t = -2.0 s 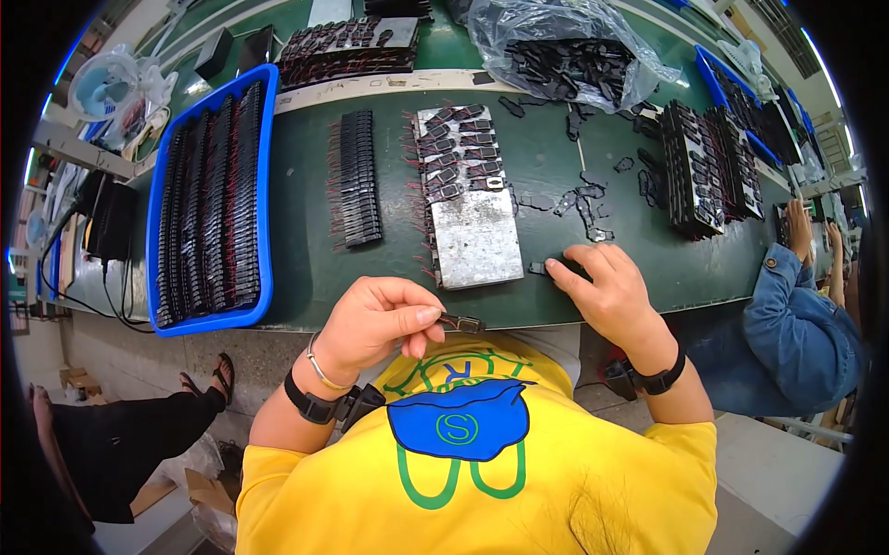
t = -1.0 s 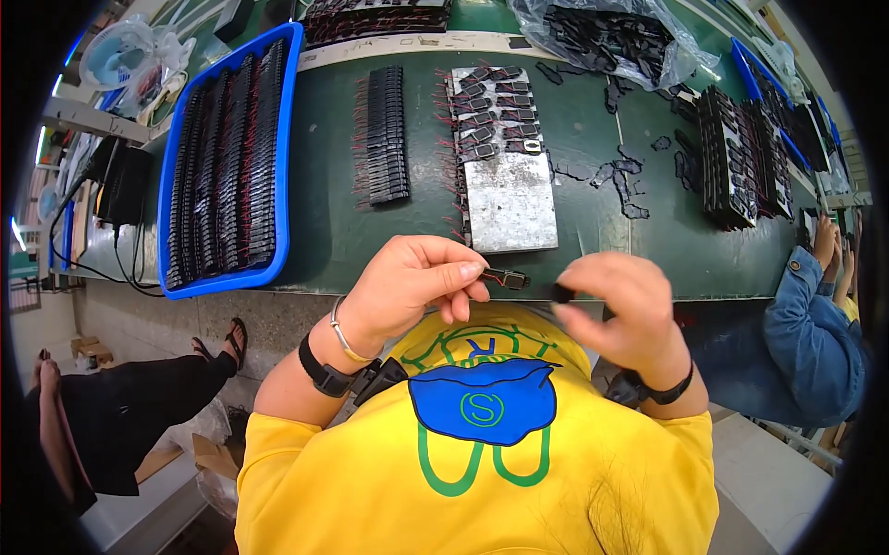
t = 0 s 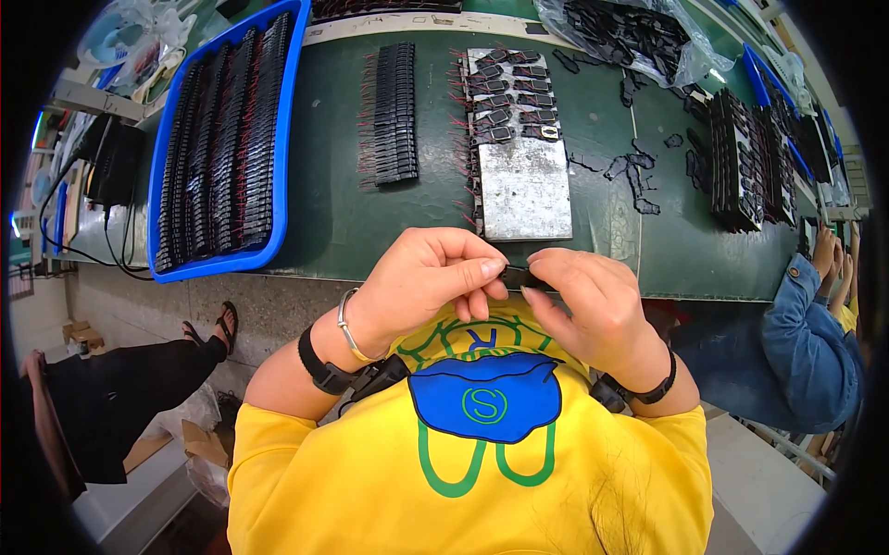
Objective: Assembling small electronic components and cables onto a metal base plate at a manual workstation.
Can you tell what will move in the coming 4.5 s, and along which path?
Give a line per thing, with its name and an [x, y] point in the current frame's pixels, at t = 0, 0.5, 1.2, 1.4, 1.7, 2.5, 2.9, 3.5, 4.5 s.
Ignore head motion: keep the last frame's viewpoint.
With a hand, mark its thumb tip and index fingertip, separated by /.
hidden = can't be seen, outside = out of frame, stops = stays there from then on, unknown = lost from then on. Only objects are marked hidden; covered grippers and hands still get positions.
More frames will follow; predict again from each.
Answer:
black plastic cover: [526, 279] [525, 281] [517, 280] [515, 280] [521, 287] [527, 272] [508, 272] [518, 265] [511, 273]
left hand: [491, 263]/[504, 265] [491, 270]/[501, 271] [492, 287]/[500, 273] [488, 292]/[493, 272] [484, 298]/[488, 281] [499, 272]/[501, 251] [489, 249]/[494, 251] [480, 267]/[498, 245] [484, 286]/[499, 255]
right hand: [537, 290]/[541, 270] [537, 292]/[542, 273] [535, 292]/[537, 274] [531, 293]/[537, 269] [527, 311]/[529, 277] [523, 280]/[532, 275] [514, 261]/[509, 271] [525, 277]/[530, 253] [526, 283]/[530, 265]

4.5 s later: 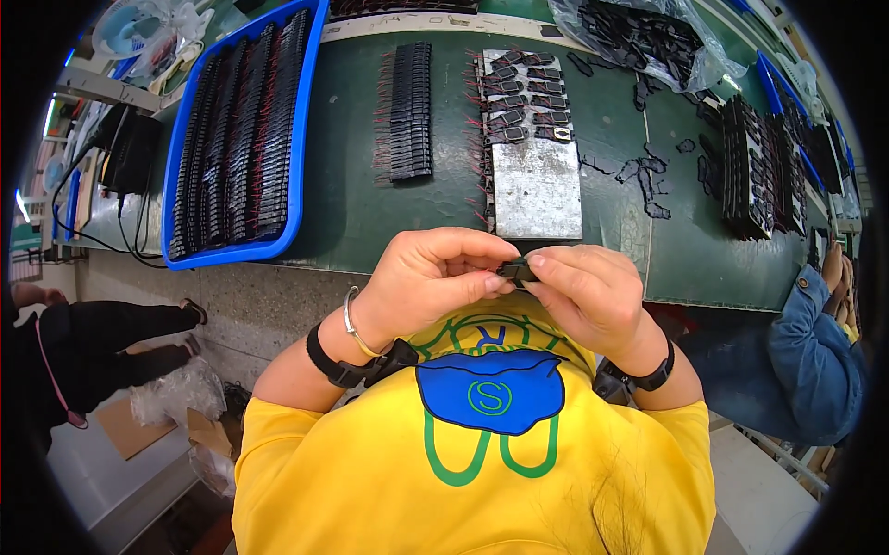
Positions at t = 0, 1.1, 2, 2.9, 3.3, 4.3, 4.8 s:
black component with red wires: [515, 271] [515, 279] [519, 283] [520, 279] [523, 282] [495, 288] [411, 185]
black plastic cover: [521, 271] [522, 279] [526, 285] [527, 278] [530, 283] [500, 288] [415, 185]
left hand: [494, 283]/[510, 253] [498, 296]/[512, 264] [500, 299]/[515, 269] [491, 289]/[502, 266] [495, 288]/[505, 268] [479, 290]/[479, 277] [399, 196]/[393, 187]
right hand: [536, 281]/[540, 263] [538, 289]/[542, 274] [537, 295]/[541, 277] [527, 292]/[532, 272] [527, 289]/[540, 276] [509, 294]/[515, 291] [564, 218]/[567, 205]

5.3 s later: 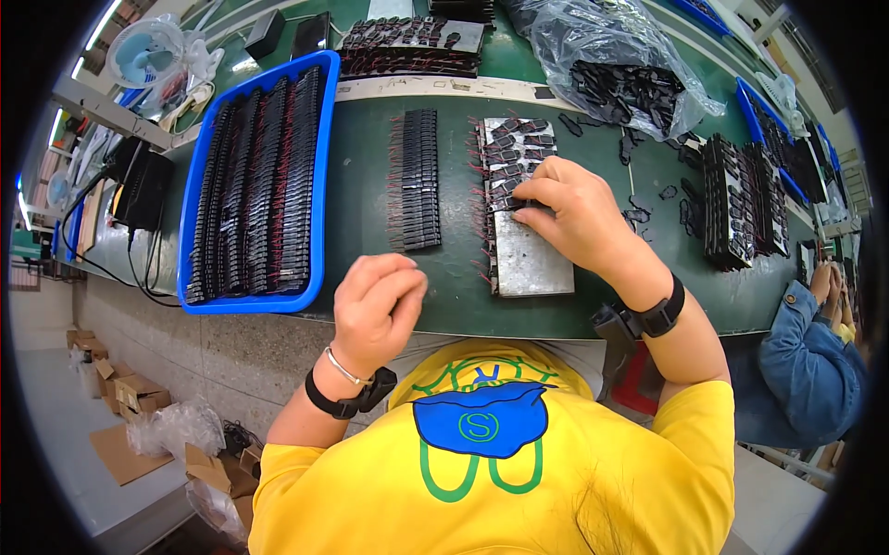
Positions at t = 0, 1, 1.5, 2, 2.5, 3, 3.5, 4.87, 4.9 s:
black component with red wires: [510, 204] [516, 303] [516, 317] [518, 305] [521, 313] [509, 331] [510, 306] [522, 314] [522, 314]
black plastic cover: [589, 224] [589, 224] [589, 224] [589, 224] [589, 224] [593, 220] [613, 245] [531, 318] [531, 317]
left hand: [417, 278]/[416, 273] [493, 296]/[498, 289] [496, 319]/[503, 303] [500, 293]/[508, 287] [497, 294]/[503, 303] [475, 309]/[480, 314] [477, 290]/[484, 296] [499, 302]/[510, 307] [500, 302]/[510, 307]
right hand: [525, 213]/[522, 194] [518, 316]/[517, 292] [523, 323]/[522, 305] [538, 317]/[530, 300] [535, 322]/[540, 304] [597, 228]/[596, 208] [612, 265]/[616, 243] [544, 328]/[549, 312] [544, 327]/[549, 312]

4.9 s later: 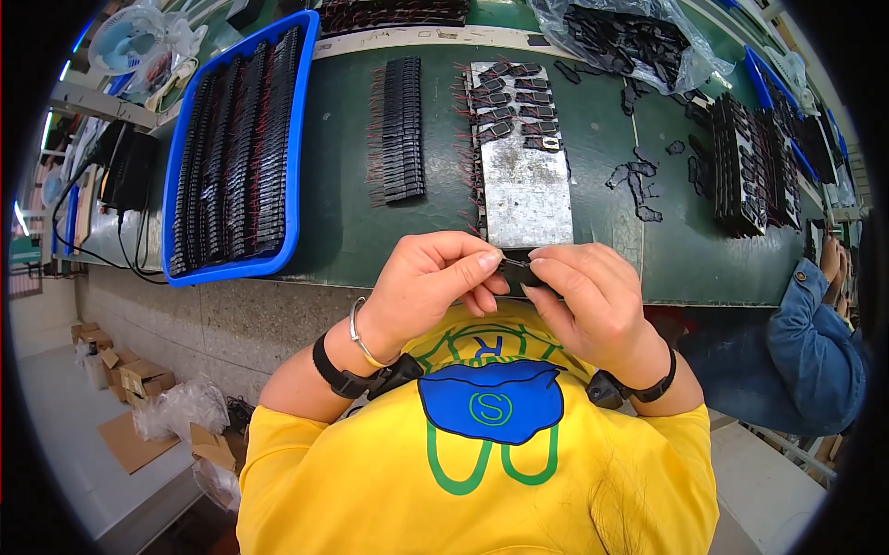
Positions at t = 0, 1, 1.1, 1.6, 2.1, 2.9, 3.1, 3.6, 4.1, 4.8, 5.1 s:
black component with red wires: [513, 268] [507, 283] [508, 287] [506, 295] [516, 291] [519, 304] [517, 296] [516, 294] [410, 209] stops
black plastic cover: [524, 273] [520, 284] [519, 288] [514, 295] [523, 291] [527, 304] [524, 296] [522, 293] [414, 209] [408, 205] [408, 205]
black component with red wires: [496, 132] [496, 132] [496, 132] [496, 132] [496, 132] [496, 132] [496, 132] [496, 132] [496, 132] [501, 130] [487, 213]
left hand: [488, 256]/[501, 262] [485, 293]/[489, 276] [484, 296]/[486, 281] [494, 307]/[494, 288] [494, 309]/[500, 276] [500, 312]/[503, 295] [495, 305]/[496, 287] [489, 299]/[498, 281] [394, 223]/[394, 215] [400, 245]/[403, 234] [451, 244]/[453, 230]
right hand: [539, 285]/[543, 266] [526, 296]/[534, 264] [523, 304]/[531, 270] [522, 305]/[526, 291] [536, 298]/[534, 279] [529, 317]/[537, 295] [525, 313]/[534, 289] [519, 304]/[532, 290] [535, 275]/[548, 268] [511, 142]/[505, 121] [508, 219]/[504, 197]

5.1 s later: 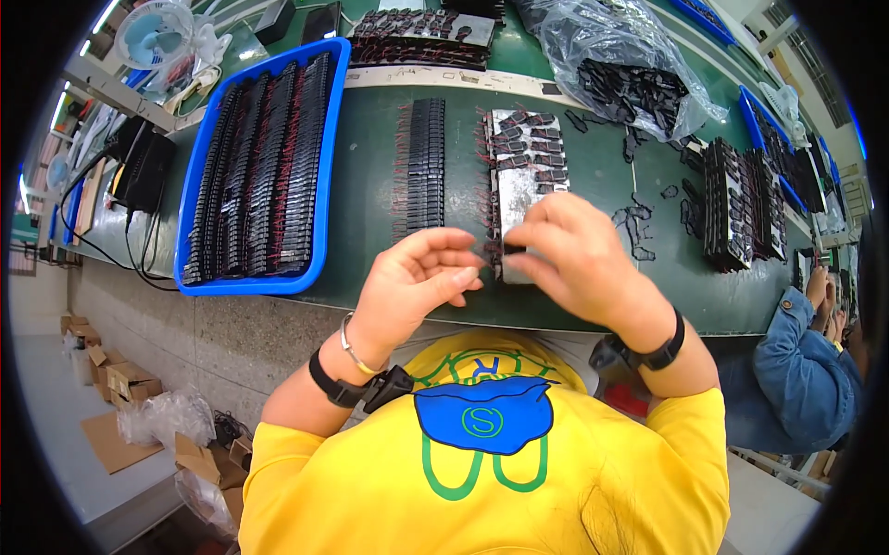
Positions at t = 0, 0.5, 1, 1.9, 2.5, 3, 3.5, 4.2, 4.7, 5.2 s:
black component with red wires: [506, 250] [520, 294] [524, 296] [518, 296] [524, 302] [514, 287] [510, 288] [513, 274] [519, 281] [525, 288]
black plastic cover: [577, 209] [577, 209] [577, 209] [577, 209] [577, 209] [577, 199] [585, 204] [589, 220] [585, 268] [542, 299]
left hand: [470, 276]/[473, 263] [496, 286]/[500, 277] [502, 294]/[511, 278] [498, 286]/[504, 291] [494, 281]/[500, 288] [481, 270]/[487, 277] [475, 272]/[483, 277] [480, 252]/[482, 267] [488, 262]/[490, 278] [499, 273]/[506, 288]
right hand: [522, 256]/[521, 236] [522, 309]/[526, 285] [528, 309]/[531, 290] [537, 317]/[531, 303] [563, 282]/[568, 262] [584, 206]/[584, 194] [597, 212]/[595, 200] [598, 229]/[603, 213] [592, 282]/[594, 257] [546, 311]/[550, 289]

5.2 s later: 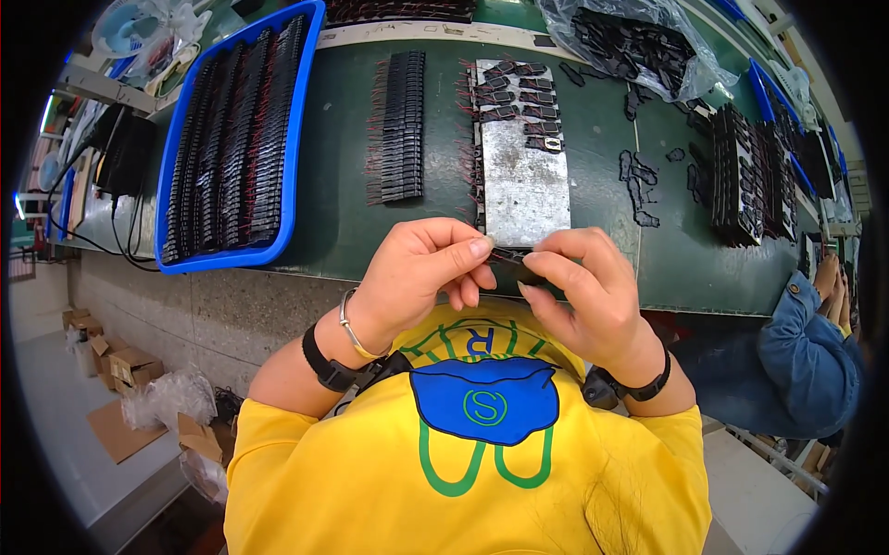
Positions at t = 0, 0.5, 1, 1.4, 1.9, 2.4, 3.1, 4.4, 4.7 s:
black component with red wires: [508, 255] [509, 263] [508, 260] [501, 287] [508, 297] [508, 293] [509, 292] [504, 290] [500, 303]
black plastic cover: [528, 268] [520, 267] [516, 262] [514, 288] [521, 298] [518, 293] [517, 294] [513, 293] [507, 305]
left hand: [481, 238]/[489, 255] [484, 248]/[495, 257] [496, 276]/[491, 265] [482, 296]/[481, 279] [502, 306]/[506, 282] [509, 307]/[499, 293] [491, 297]/[495, 284] [492, 300]/[491, 287] [487, 299]/[492, 297]
right hand: [534, 281]/[537, 256] [530, 281]/[531, 254] [526, 280]/[530, 254] [518, 305]/[527, 274] [522, 309]/[536, 291] [516, 299]/[518, 273] [515, 306]/[509, 293] [501, 306]/[507, 280] [499, 317]/[506, 293]

